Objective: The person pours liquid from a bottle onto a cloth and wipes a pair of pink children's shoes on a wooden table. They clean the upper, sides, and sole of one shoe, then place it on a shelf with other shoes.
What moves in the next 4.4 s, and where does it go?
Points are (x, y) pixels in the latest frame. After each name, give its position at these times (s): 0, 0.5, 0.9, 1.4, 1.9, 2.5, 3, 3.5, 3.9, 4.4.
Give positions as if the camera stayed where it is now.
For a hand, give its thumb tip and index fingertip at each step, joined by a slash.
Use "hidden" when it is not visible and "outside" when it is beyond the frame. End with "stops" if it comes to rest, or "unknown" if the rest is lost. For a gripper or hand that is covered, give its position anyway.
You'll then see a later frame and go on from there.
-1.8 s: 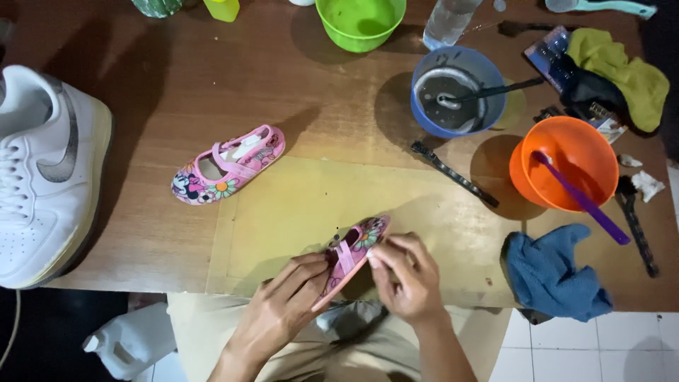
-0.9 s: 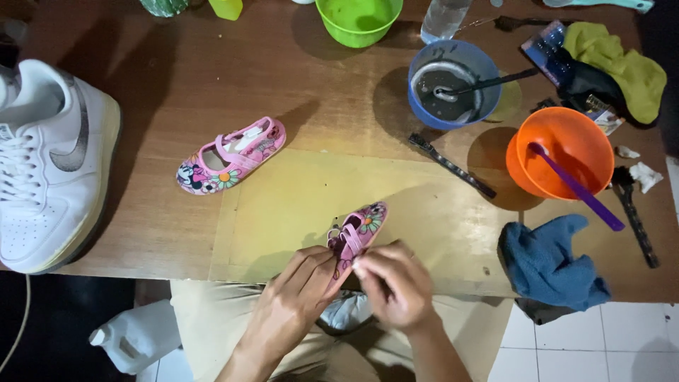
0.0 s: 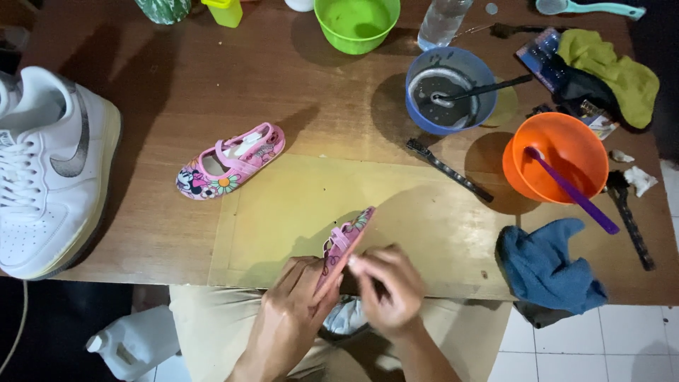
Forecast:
small white wipe: (352, 260) (359, 253) (358, 271) (361, 275) (355, 293) (357, 258) (358, 264) (352, 279) (358, 279) (365, 277)
left hand: (337, 285)/(328, 275) (341, 285)/(338, 264) (352, 282)/(341, 276) (350, 285)/(346, 283) (352, 289)/(345, 278) (342, 281)/(343, 264) (346, 280)/(345, 262) (347, 280)/(341, 274) (336, 278)/(347, 279) (360, 282)/(362, 251)
right hand: (356, 260)/(356, 259) (367, 252)/(363, 252) (367, 269)/(361, 268) (373, 276)/(363, 279) (363, 283)/(360, 287) (369, 259)/(358, 264) (366, 262)/(360, 268) (362, 280)/(355, 282) (367, 291)/(358, 292) (370, 277)/(371, 270)

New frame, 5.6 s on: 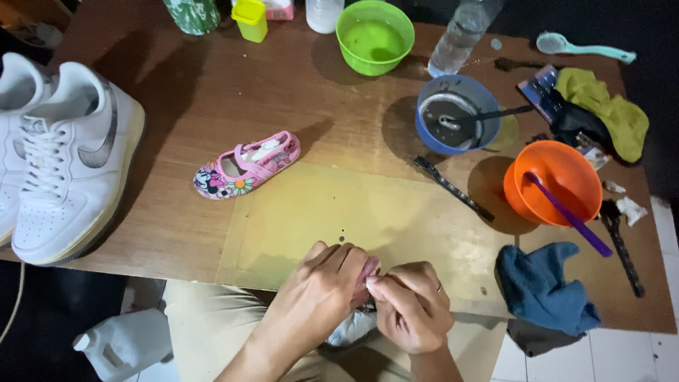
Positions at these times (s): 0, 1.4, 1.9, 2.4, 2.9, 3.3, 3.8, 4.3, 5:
pink floral child's shoe: (366, 274) (328, 266) (335, 245) (332, 286) (325, 298) (323, 306) (330, 303) (316, 299) (325, 298)
small white wipe: (371, 280) hidden hidden (363, 245) (330, 276) (344, 272) (344, 263) (333, 293) (329, 264)
left hand: (371, 274)/(364, 272) (361, 209)/(347, 222) (344, 195)/(341, 209) (327, 218)/(347, 231) (331, 237)/(326, 251) (329, 239)/(328, 255) (342, 246)/(343, 266) (321, 238)/(323, 246) (335, 221)/(341, 230)
right hand: (370, 284)/(374, 281) (338, 259)/(333, 250) (321, 277)/(310, 270) (366, 247)/(370, 239) (347, 275)/(340, 268) (350, 274)/(347, 268) (354, 268)/(359, 257) (345, 291)/(342, 284) (338, 275)/(327, 265)

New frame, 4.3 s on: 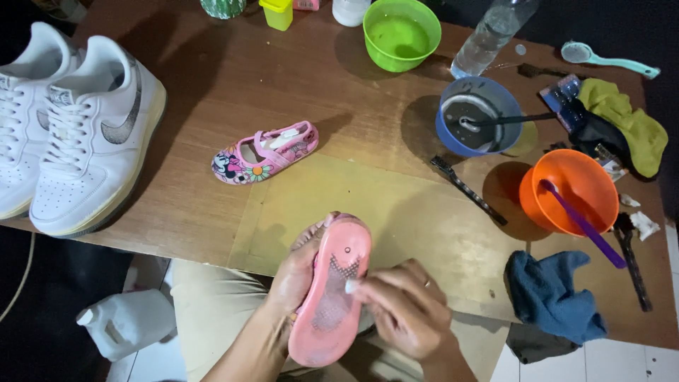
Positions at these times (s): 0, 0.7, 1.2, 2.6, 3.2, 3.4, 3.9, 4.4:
pink floral child's shoe: (331, 292) (340, 292) (344, 262) (316, 241) (324, 264) (334, 280) (333, 284) (335, 293)
small white wipe: (351, 286) (349, 258) (322, 284) (301, 321) (344, 307) (362, 281) (360, 302) (363, 294)
left hand: (339, 232)/(341, 240) (354, 216)/(360, 225) (348, 202)/(346, 214) (302, 187)/(298, 211) (323, 207)/(332, 233) (337, 222)/(348, 234) (336, 231)/(341, 239) (339, 239)/(351, 237)
right hand: (362, 285)/(361, 278) (358, 269)/(347, 259) (341, 287)/(328, 281) (310, 316)/(305, 320) (354, 305)/(350, 300) (367, 280)/(374, 278) (361, 299)/(372, 292) (363, 297)/(373, 286)

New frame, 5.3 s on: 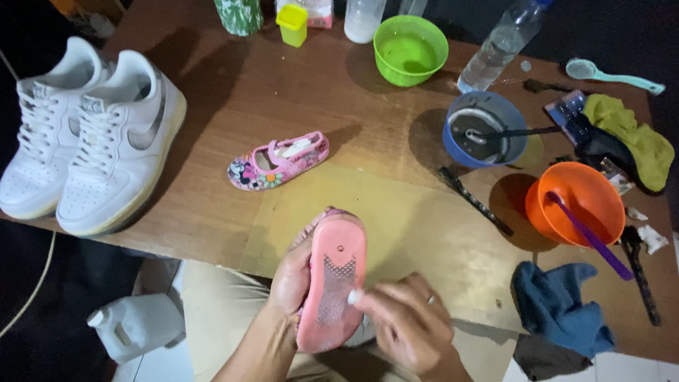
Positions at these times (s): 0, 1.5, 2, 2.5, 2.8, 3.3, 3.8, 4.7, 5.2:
pink floral child's shoe: (332, 282) (321, 266) (340, 259) (329, 304) (335, 320) (358, 324) (352, 201) (270, 107) (270, 107)
pink floral child's shoe: (279, 162) (279, 162) (279, 162) (279, 162) (279, 162) (279, 162) (279, 162) (289, 155) (332, 247)
small white wipe: (354, 297) (414, 306) (432, 276) (401, 311) (368, 326) (452, 311) (515, 301) (511, 283) (443, 272)
left hand: (333, 232)/(345, 226) (299, 203)/(307, 207) (311, 217)/(328, 212) (288, 241)/(306, 275) (288, 313)/(311, 310) (351, 309)/(328, 312) (335, 186)/(310, 176) (305, 159)/(291, 147) (334, 199)/(356, 210)
right hand: (369, 294)/(362, 291) (405, 304)/(404, 309) (440, 275)/(431, 270) (401, 329)/(405, 296) (374, 319)/(367, 311) (389, 337)/(413, 338) (523, 300)/(528, 299) (518, 287)/(519, 278) (451, 271)/(458, 261)

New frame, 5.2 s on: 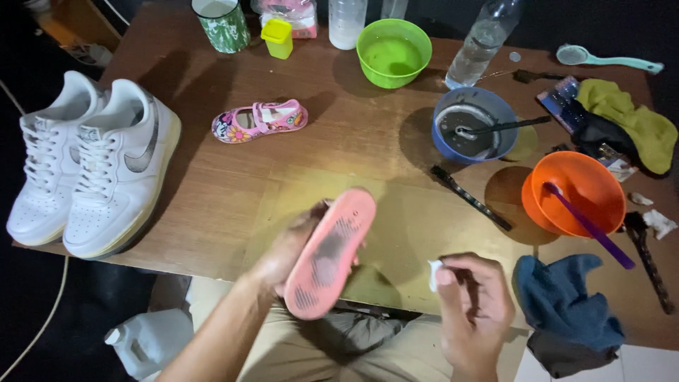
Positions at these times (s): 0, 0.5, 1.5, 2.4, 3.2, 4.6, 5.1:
pink floral child's shoe: (330, 255) (354, 314) (349, 333) (344, 332) (346, 307) (348, 261) (344, 277)
small white wipe: (435, 275) (371, 285) (390, 281) (383, 262) (319, 320) (326, 333) (323, 339)
left hand: (325, 208)/(349, 217) (356, 266)/(387, 248) (353, 283)/(365, 288) (360, 271)/(358, 294) (370, 265)/(356, 273) (364, 226)/(348, 235) (360, 251)/(363, 296)
right hand: (442, 274)/(450, 263) (383, 281)/(380, 273) (397, 285)/(395, 276) (382, 277)/(387, 269) (342, 324)/(316, 319) (338, 334)/(330, 324) (339, 338)/(329, 325)

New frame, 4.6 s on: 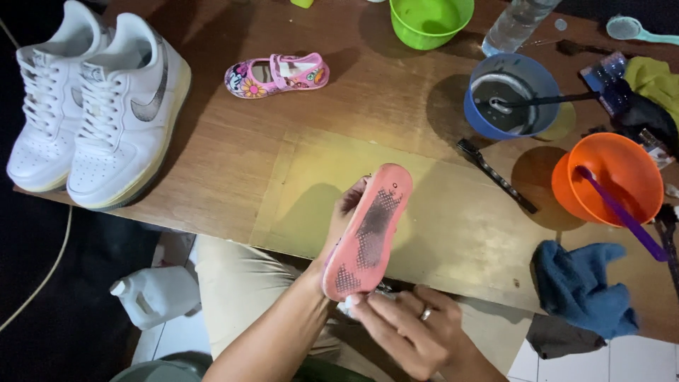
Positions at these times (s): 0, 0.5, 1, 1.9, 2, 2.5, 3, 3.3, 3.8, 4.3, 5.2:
pink floral child's shoe: (367, 233) (364, 249) (358, 273) (363, 297) (360, 298) (366, 282) (351, 288) (359, 291) (356, 247) (367, 283) (396, 303)
small white wipe: (348, 306) (346, 312) (386, 276) (377, 276) (397, 247) (335, 309) (462, 249) (437, 241) (442, 269) (407, 271) (426, 288)
left hand: (387, 198)/(370, 206) (383, 223)/(384, 270) (393, 243)/(374, 246) (388, 237)/(385, 262) (389, 239)/(386, 262) (380, 231)/(376, 254) (395, 255)/(377, 260) (374, 227)/(390, 237) (292, 256)/(343, 190) (325, 293)/(377, 237) (397, 326)/(414, 259)
right hand: (360, 307)/(352, 297) (362, 312)/(353, 298) (388, 298)/(393, 274) (392, 273)/(401, 263) (399, 263)/(397, 256) (348, 318)/(339, 300) (465, 247)/(452, 234) (448, 239)/(437, 236) (452, 270)/(445, 264) (418, 280)/(419, 268) (436, 293)/(431, 283)

